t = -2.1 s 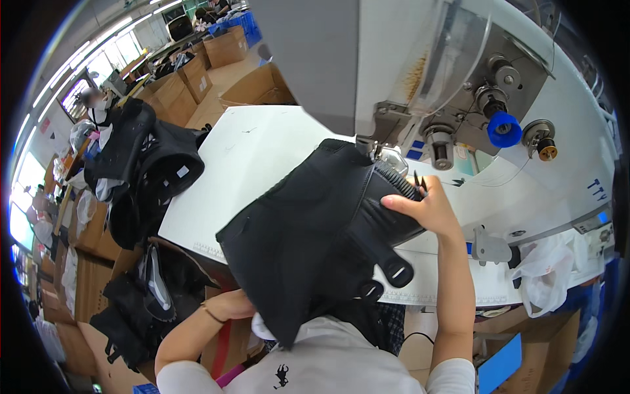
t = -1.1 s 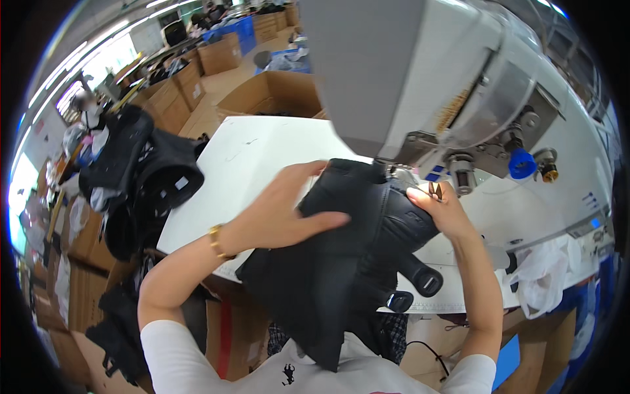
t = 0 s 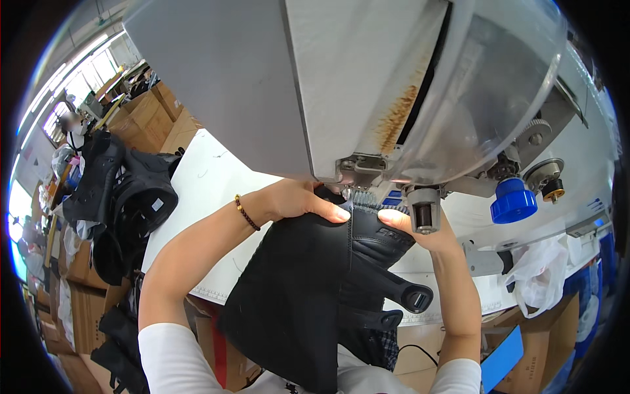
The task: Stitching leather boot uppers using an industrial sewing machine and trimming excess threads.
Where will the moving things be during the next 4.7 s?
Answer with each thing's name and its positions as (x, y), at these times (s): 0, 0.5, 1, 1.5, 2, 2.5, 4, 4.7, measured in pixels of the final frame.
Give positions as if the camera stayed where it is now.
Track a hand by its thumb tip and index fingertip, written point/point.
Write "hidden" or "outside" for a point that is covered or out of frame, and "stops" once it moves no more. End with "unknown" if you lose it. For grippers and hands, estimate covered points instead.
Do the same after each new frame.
black leather boot upper: (320, 281) (320, 270) (314, 271) (302, 257) (277, 209) (284, 199) (274, 217) (272, 220)
small thread snips: hidden hidden hidden (415, 190) (390, 221) (372, 238) (379, 242) (373, 260)
left hand: (346, 218)/(356, 183) (344, 210)/(345, 196) (340, 211)/(338, 203) outside (357, 334)/(353, 296) (321, 241)/(336, 227) (298, 267)/(330, 239) (313, 265)/(335, 245)
right hand: (386, 218)/(391, 197) (383, 217)/(389, 194) (384, 199)/(386, 182) (380, 198)/(386, 194) (364, 215)/(364, 232) (342, 238)/(342, 233) (351, 236)/(346, 234) (342, 257)/(342, 251)

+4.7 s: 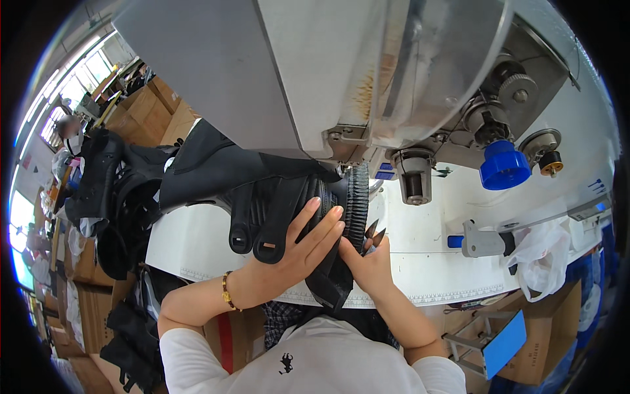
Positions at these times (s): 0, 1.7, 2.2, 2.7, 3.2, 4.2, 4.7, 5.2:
black leather boot upper: (271, 202) (270, 193) (270, 193) (270, 198) (272, 198) (267, 187) stops
small thread snips: (372, 239) (374, 252) (378, 240) (372, 248) (375, 250) (376, 231) (377, 240) (385, 225)
left hand: (312, 246)/(334, 225) (309, 245)/(331, 219) (308, 237)/(335, 212) (305, 241)/(334, 217) (305, 239)/(334, 217) (306, 244)/(336, 223) (309, 248)/(334, 226) (316, 236)/(340, 212)
right hand: (342, 237)/(341, 231) (343, 261)/(339, 253) (350, 245)/(346, 243) (338, 249)/(341, 250) (340, 249)/(343, 249) (344, 231)/(345, 230) (349, 243)/(341, 240) (356, 232)/(352, 221)

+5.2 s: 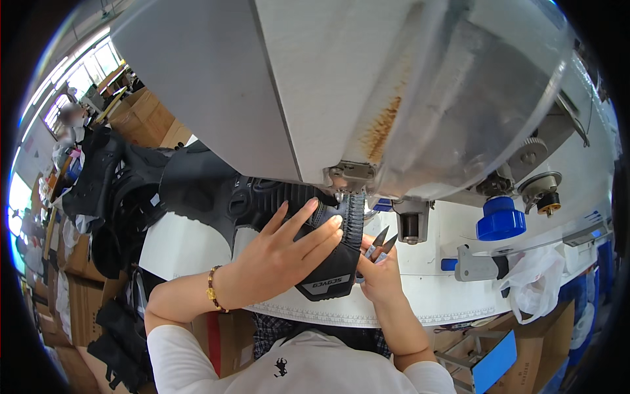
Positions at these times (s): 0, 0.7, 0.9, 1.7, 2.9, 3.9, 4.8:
black leather boot upper: (264, 207) (260, 205) (263, 206) (258, 205) (260, 201) (255, 198) (308, 204)
small thread snips: (379, 248) (378, 247) (381, 252) (386, 248) (387, 238) (388, 230) (354, 238)
left hand: (310, 256)/(335, 235) (301, 260)/(334, 250) (299, 259)/(336, 250) (307, 262)/(338, 250) (308, 246)/(340, 232) (310, 240)/(338, 226) (295, 188)/(302, 173)
right hand: (350, 253)/(347, 242) (349, 247)/(346, 239) (355, 257)/(342, 238) (357, 241)/(356, 255) (371, 229)/(359, 231) (364, 218)/(362, 230) (333, 215)/(320, 237)

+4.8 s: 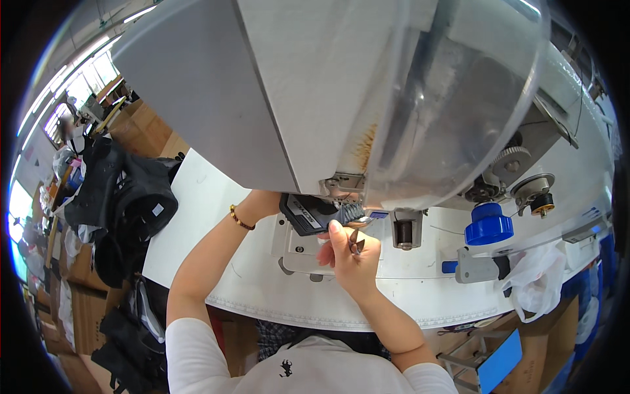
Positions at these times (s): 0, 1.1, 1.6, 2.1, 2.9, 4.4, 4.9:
black leather boot upper: (310, 212) (320, 207) (344, 209) (339, 213) (322, 201) stops
small thread snips: (355, 244) hidden (376, 239) (375, 225) (374, 215) hidden hidden
left hand: (297, 196)/(303, 181) (303, 181)/(308, 169) (324, 220)/(333, 211) (312, 224)/(332, 216) (324, 227)/(336, 218) (315, 201)/(317, 189) (320, 188)/(326, 177)
right hand: (335, 222)/(323, 245) (413, 202)/(421, 188) (372, 252)/(391, 238) (363, 234)/(363, 219) (390, 233)/(401, 221) (429, 185)/(404, 182) (432, 191)/(415, 189)

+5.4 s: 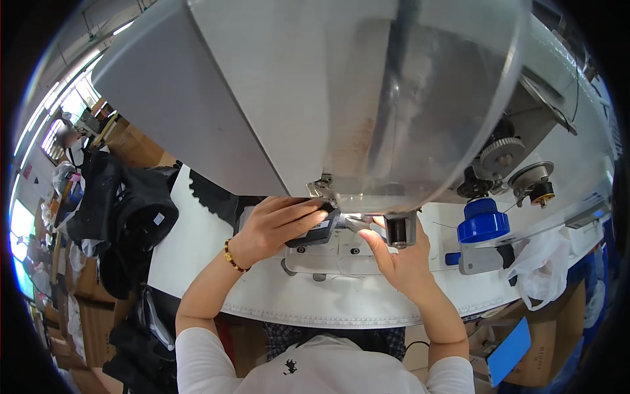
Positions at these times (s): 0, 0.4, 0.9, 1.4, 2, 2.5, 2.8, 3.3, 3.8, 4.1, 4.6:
small thread snips: (354, 226) (347, 224) (342, 213) (347, 213) (343, 214) (345, 214) (346, 215) (355, 232) (364, 250) (376, 243) (350, 214)
left hand: (306, 229)/(322, 215) (304, 238)/(327, 221) (296, 234)/(325, 222) (301, 237)/(330, 221) (298, 238)/(329, 221) (302, 233)/(326, 223) (298, 234)/(325, 224) (299, 235)/(325, 225) (312, 244)/(330, 225) (309, 243)/(328, 226) (301, 238)/(328, 225)
right hand: (368, 233)/(378, 224) (358, 223)/(363, 219) (351, 223)/(360, 218) (374, 228)/(375, 214) (352, 229)/(357, 219) (368, 240)/(371, 230) (372, 232)/(373, 221) (355, 221)/(359, 221) (346, 252)/(350, 247) (355, 239)/(353, 238) (371, 233)/(374, 214)

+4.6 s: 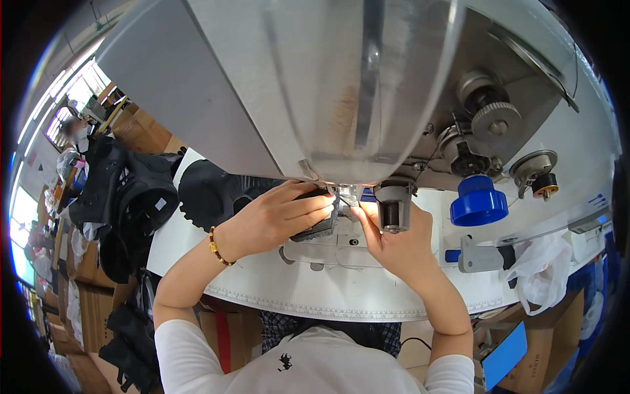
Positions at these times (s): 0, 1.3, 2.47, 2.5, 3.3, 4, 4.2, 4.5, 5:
black leather boot upper: (246, 195) (249, 204) (239, 201) (241, 200) (238, 193) (237, 278) (237, 280) (238, 273) (243, 271)
small thread snips: (349, 203) (351, 230) (372, 241) (374, 241) (361, 246) stops
left hand: (298, 224)/(326, 212) (312, 232)/(326, 213) (310, 217)/(320, 207) (311, 217)/(321, 207) (302, 201)/(314, 189) (301, 241)/(315, 220) (300, 237)/(314, 217) (304, 226)/(315, 207) (307, 209)/(307, 203)
right hand: (370, 223)/(373, 204) (335, 226)/(338, 244) (352, 231)/(351, 245) (357, 234)/(356, 247) (343, 241)/(346, 251) stops

